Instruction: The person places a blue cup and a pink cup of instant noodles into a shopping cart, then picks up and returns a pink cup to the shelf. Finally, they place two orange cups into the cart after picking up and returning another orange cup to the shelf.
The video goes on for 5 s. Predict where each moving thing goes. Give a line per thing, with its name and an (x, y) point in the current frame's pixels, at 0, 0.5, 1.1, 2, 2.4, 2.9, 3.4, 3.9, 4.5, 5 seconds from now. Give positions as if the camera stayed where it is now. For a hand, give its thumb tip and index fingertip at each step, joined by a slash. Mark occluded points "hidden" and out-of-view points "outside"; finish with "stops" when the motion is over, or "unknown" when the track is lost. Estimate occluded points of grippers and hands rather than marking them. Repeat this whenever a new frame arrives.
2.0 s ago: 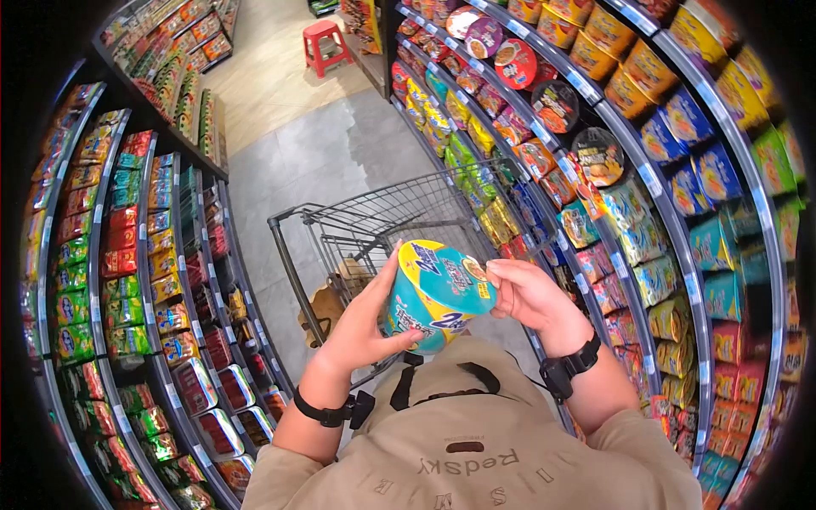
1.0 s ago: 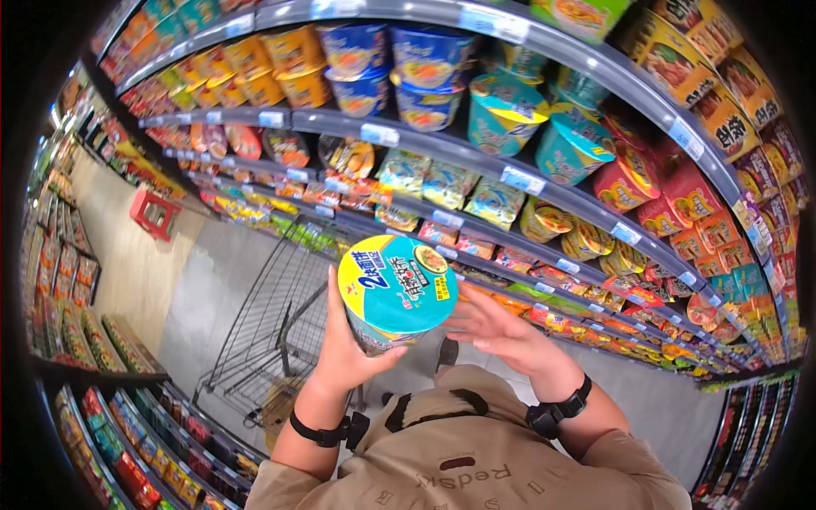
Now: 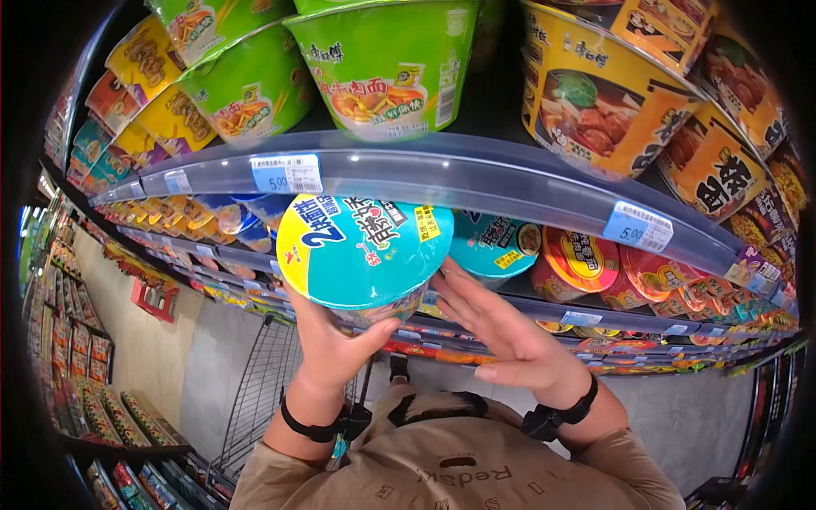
teal and yellow instant noodle cup: (363, 258) (370, 243) (371, 229) (401, 193) stops
teal and yellow instant noodle cup: hidden hidden hidden (329, 441) (329, 441) (329, 441) (329, 441) (329, 441) (329, 441) (297, 447)
left hand: (394, 324)/(315, 251) (396, 263)/(324, 199) (391, 248)/(321, 194) (253, 448)/(234, 434) outside/(217, 508) outside (246, 506)/(236, 498) (306, 456)/(303, 453) (321, 448)/(323, 448) (285, 455)/(285, 452)

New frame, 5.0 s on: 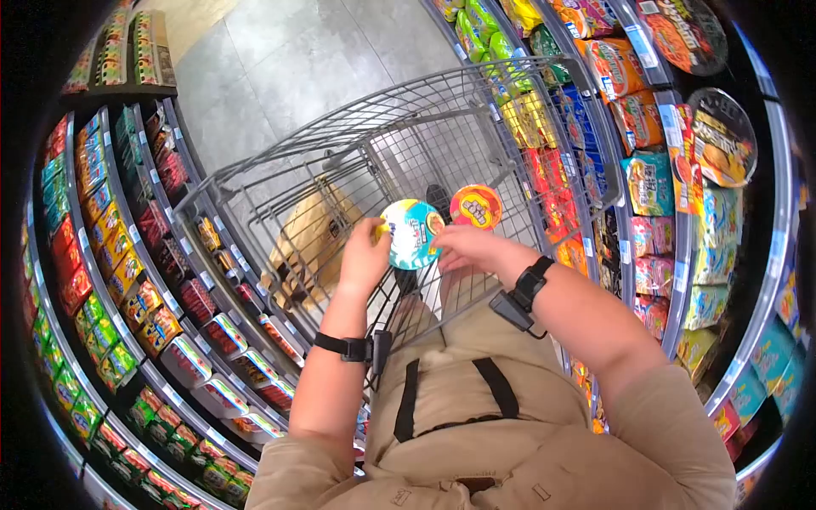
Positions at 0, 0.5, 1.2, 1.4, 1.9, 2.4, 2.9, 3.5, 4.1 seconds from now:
teal and yellow instant noodle cup: (412, 235) (397, 321) (496, 426) (520, 388) hidden hidden hidden (387, 393) outside
left hand: (385, 235)/(380, 225) (344, 359)/(340, 322) (464, 444)/(488, 451) (495, 421)/(493, 364) unknown
right hand: (432, 239)/(430, 244) (453, 325)/(446, 324) (543, 442)/(528, 436) (565, 424)/(550, 418) (573, 306)/(563, 290) (512, 270)/(522, 259) (496, 288)/(485, 291) (630, 337)/(615, 310) (639, 490)/(679, 441)

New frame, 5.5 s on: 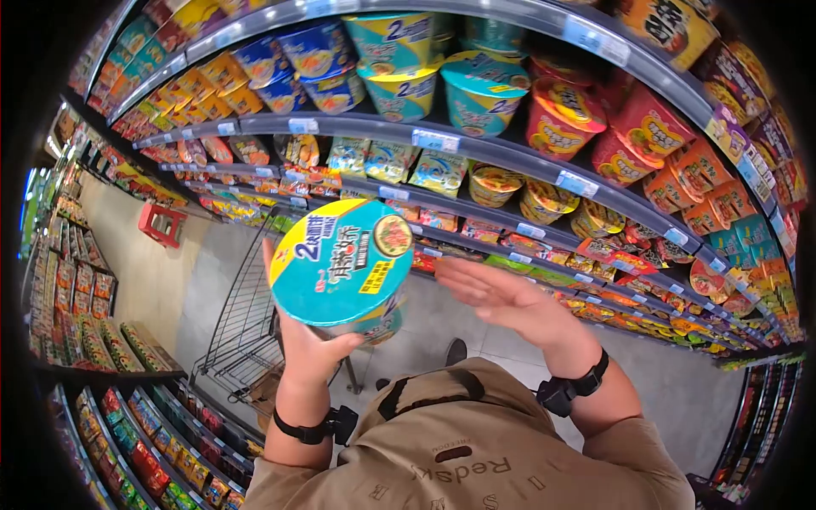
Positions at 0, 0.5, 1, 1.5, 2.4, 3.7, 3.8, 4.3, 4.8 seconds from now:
teal and yellow instant noodle cup: (344, 270) (504, 216) (556, 140) (518, 87) (476, 105) (487, 58) stops
left hand: (360, 337)/(271, 246) (504, 269)/(442, 193) (542, 219)/(485, 132) (508, 147)/(458, 71) (446, 82)/(454, 79) (463, 103)/(438, 43) (455, 126)/(434, 66) (449, 252)/(451, 210) (351, 307)/(342, 269)
right hand: (478, 317)/(450, 261) (561, 298)/(546, 228) (623, 256)/(605, 172) (606, 151)/(574, 93) (598, 149)/(554, 103) (629, 176)/(595, 138) (641, 209)/(610, 174) (632, 303)/(613, 280) (568, 306)/(548, 285)

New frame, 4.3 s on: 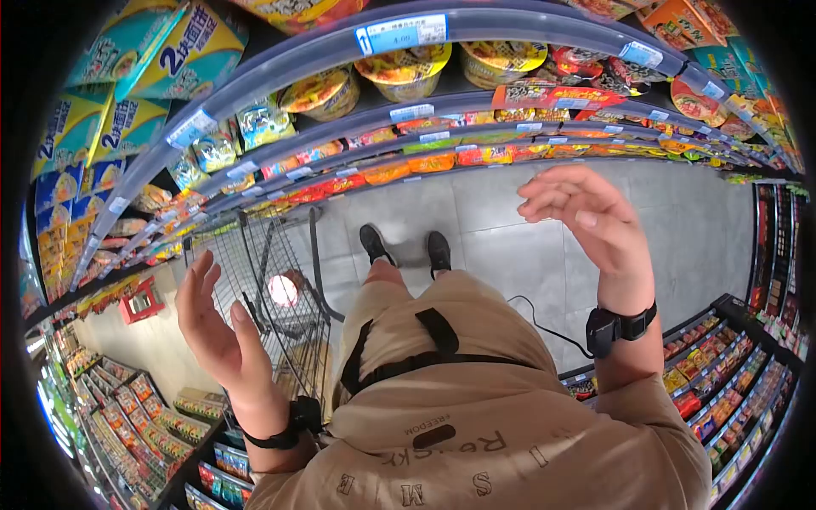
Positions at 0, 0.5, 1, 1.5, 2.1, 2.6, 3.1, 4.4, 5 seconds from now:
pink instant noodle cup: (284, 289) (284, 289) (284, 289) (284, 289) (284, 289) (284, 289) (284, 289) (284, 290) (260, 316)
left hand: (229, 303)/(187, 266) (217, 385)/(184, 366) (209, 452)/(186, 442) (207, 457)/(185, 448) (215, 467)/(194, 459) (225, 473)/(206, 468) (243, 489)/(228, 486) (283, 304)/(287, 301) (255, 333)/(254, 327)
right hand: (588, 216)/(540, 173) (446, 275)/(408, 238) (372, 378)/(344, 341) (389, 423)/(363, 389) (339, 421)/(316, 392) (246, 419)/(234, 391) (188, 414)/(185, 401) (270, 288)/(278, 283) (250, 306)/(257, 306)

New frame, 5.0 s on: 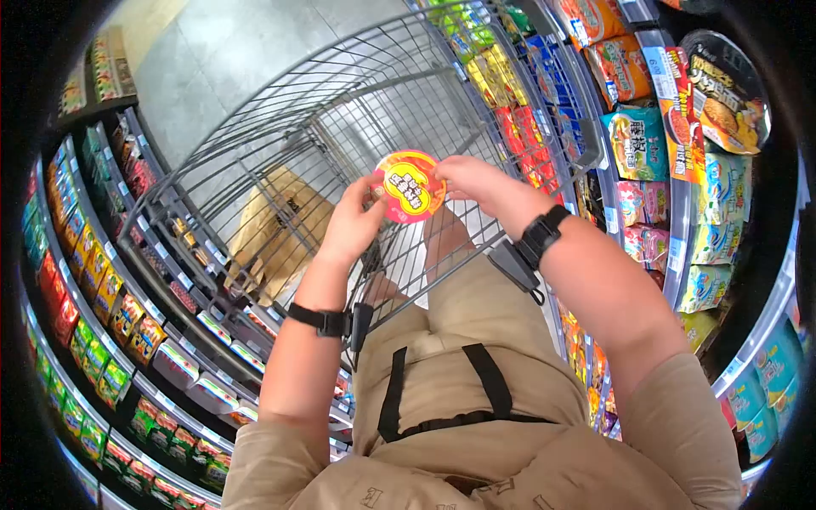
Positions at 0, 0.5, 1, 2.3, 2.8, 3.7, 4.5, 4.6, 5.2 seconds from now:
pink instant noodle cup: (409, 186) (306, 352) outside (637, 489) (662, 495) (720, 465) (728, 450) (729, 445) (733, 444)
left hand: (385, 201)/(379, 180) (288, 409)/(247, 378) outside (618, 499)/(668, 480) (638, 502)/(671, 505) (708, 459)/(738, 449) (721, 441)/(748, 438) (718, 444)/(748, 441) (671, 450)/(699, 449)
right hand: (432, 172)/(426, 176) (379, 327)/(359, 316) outside (635, 495)/(646, 478) (638, 502)/(660, 489) (688, 486)/(711, 472) (694, 468)/(716, 454) (689, 473)/(712, 460) (629, 476)/(643, 467)

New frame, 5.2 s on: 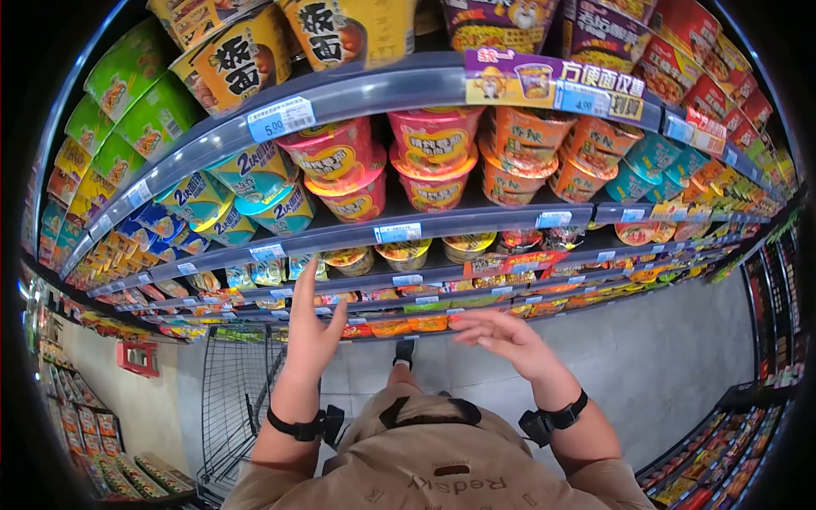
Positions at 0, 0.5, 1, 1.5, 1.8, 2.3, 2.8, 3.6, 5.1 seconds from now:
grey wire shopping cart: (242, 402) (242, 402) (242, 402) (242, 402) (242, 402) (258, 419) (274, 417) (299, 443) (361, 430)
left hand: (340, 304)/(313, 260) (308, 371)/(302, 345) (240, 432)/(232, 416) (262, 440)/(248, 425) (291, 449)/(279, 436) (299, 443)/(285, 435) (312, 434)/(300, 429) (350, 462)/(337, 462) (419, 451)/(418, 461)
right hand: (481, 341)/(463, 314) (511, 391)/(499, 381) (436, 460)/(428, 449) outside/(417, 503) outside/(403, 508) outside (567, 502)/(560, 493) (592, 460)/(582, 456) (634, 470)/(629, 463)

